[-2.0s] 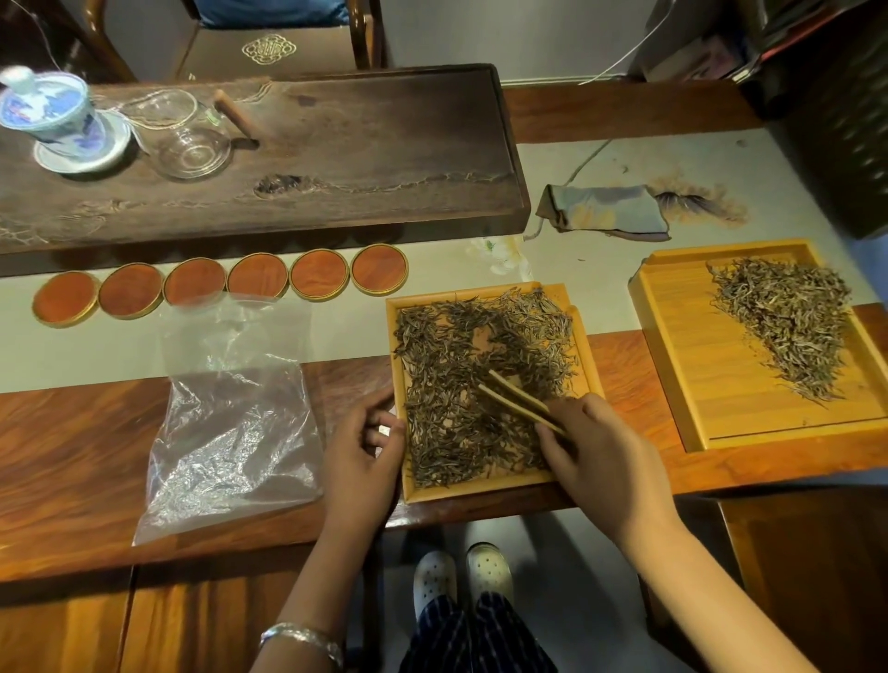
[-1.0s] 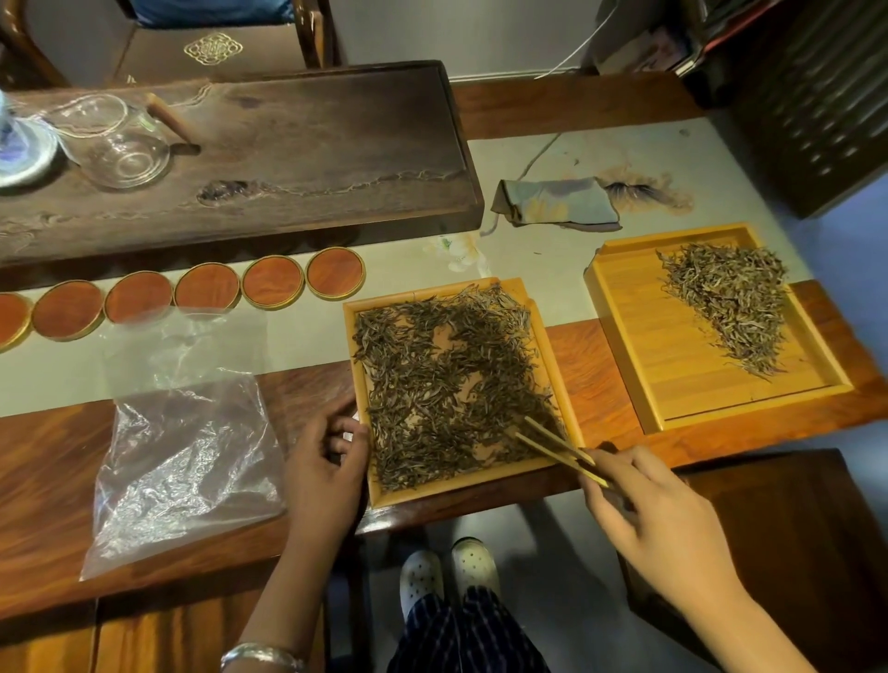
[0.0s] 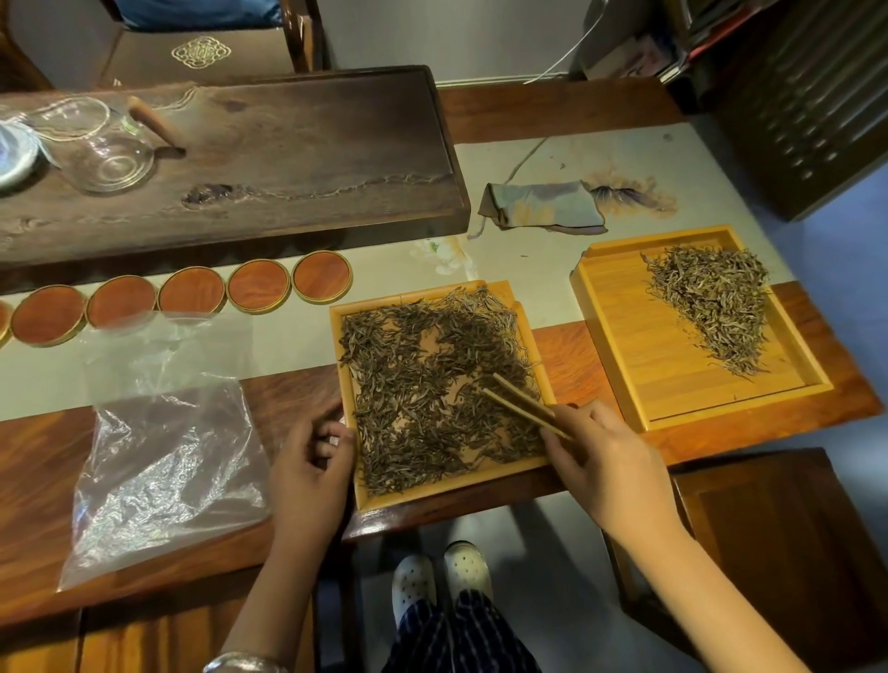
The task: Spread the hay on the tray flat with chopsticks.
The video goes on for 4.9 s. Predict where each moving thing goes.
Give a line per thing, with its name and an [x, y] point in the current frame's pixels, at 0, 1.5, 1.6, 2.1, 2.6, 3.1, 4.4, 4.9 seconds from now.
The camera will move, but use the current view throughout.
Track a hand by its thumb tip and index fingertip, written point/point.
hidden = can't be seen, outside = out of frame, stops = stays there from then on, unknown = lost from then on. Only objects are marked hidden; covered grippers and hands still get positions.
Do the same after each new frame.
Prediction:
bamboo chopstick tongs: [527, 405] [470, 366] [443, 381] [459, 386] [445, 327] [404, 337] [510, 331] [506, 351]
left hand: [350, 433]/[350, 425] [349, 431]/[350, 414] [350, 432]/[348, 412] [349, 432]/[346, 402] [348, 435]/[347, 407] [347, 436]/[345, 412] [349, 434]/[347, 400] [346, 436]/[346, 413]
right hand: [547, 437]/[545, 415] [490, 389]/[493, 373] [463, 403]/[465, 384] [474, 403]/[476, 382] [462, 342]/[470, 343] [422, 348]/[430, 338] [525, 351]/[536, 348] [520, 371]/[527, 360]

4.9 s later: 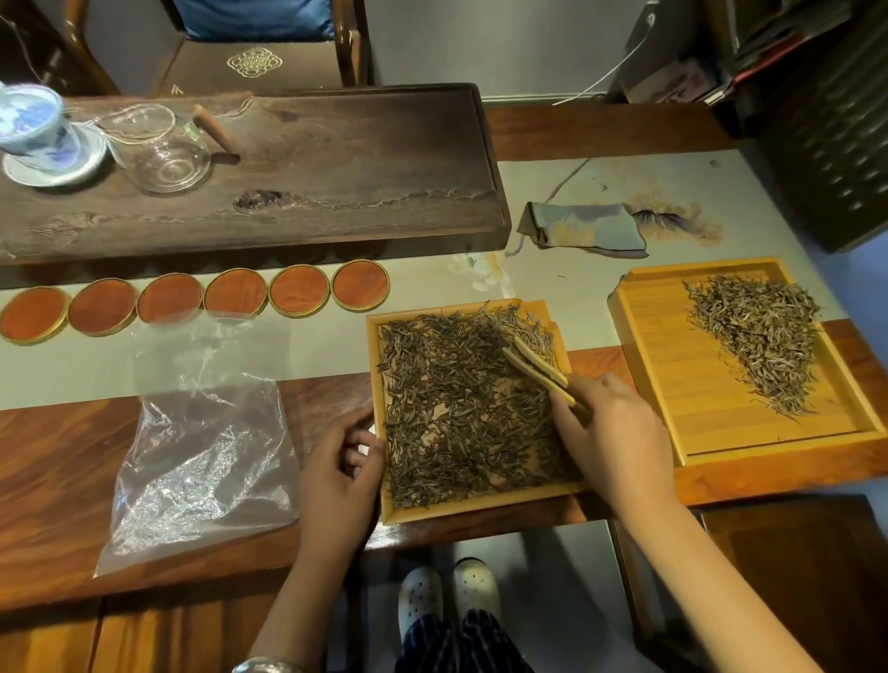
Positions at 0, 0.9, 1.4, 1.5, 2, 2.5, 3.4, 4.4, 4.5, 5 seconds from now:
bamboo chopstick tongs: [541, 372] [506, 417] [477, 450] [477, 450] [474, 439] [534, 486] [543, 459] [562, 408] [566, 413] [565, 420]
right hand: [554, 393]/[561, 383] [519, 451]/[522, 428] [500, 483]/[503, 460] [499, 481]/[502, 459] [498, 470]/[500, 448] [557, 528]/[553, 496] [568, 492]/[566, 462] [580, 440]/[581, 421] [587, 443]/[587, 423] [585, 453]/[586, 430]

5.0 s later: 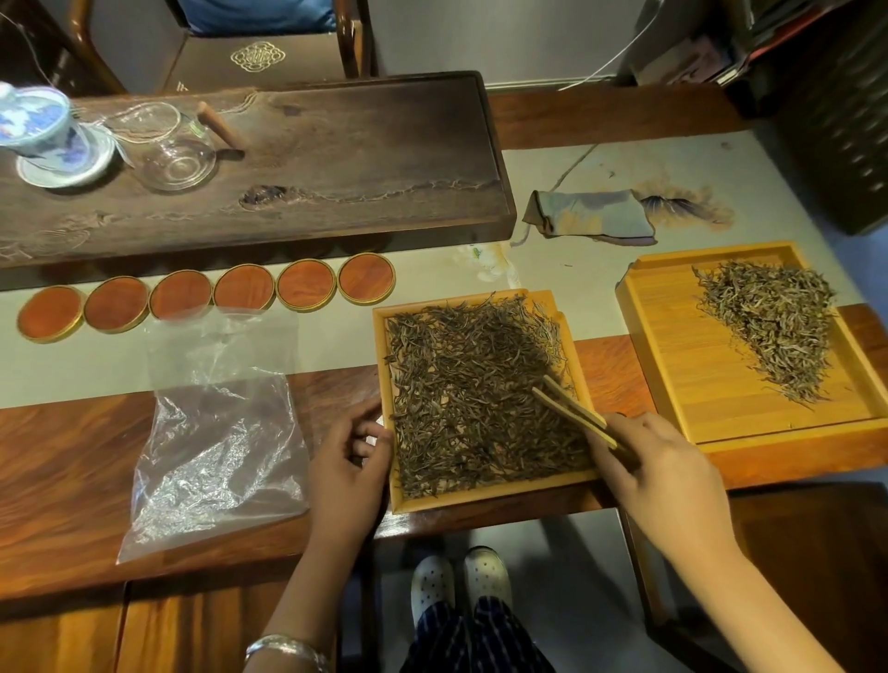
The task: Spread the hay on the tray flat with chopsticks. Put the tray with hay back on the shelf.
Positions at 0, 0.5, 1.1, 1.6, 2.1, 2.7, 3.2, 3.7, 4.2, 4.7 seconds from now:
bamboo chopstick tongs: [573, 409] [583, 411] [455, 224] [437, 188] [441, 199] [439, 203] [439, 203] [439, 203] hidden hidden
square wooden tray covered with hay: [483, 398] [483, 398] [483, 398] [483, 398] [483, 398] [483, 398] [483, 393] [424, 359] outside hidden
left hand: [386, 432]/[384, 400] [387, 435]/[387, 401] [387, 437]/[388, 409] [388, 435]/[383, 398] [388, 435]/[383, 398] [388, 433]/[385, 414] [384, 422]/[392, 395] [283, 404]/[297, 376] outside unknown
right hand: [592, 442]/[594, 419] [602, 443]/[605, 420] [461, 246]/[473, 239] [432, 202]/[450, 200] [450, 193]/[479, 190] [617, 389]/[606, 378] [593, 385]/[577, 388] [565, 337]/[548, 346] outside unknown

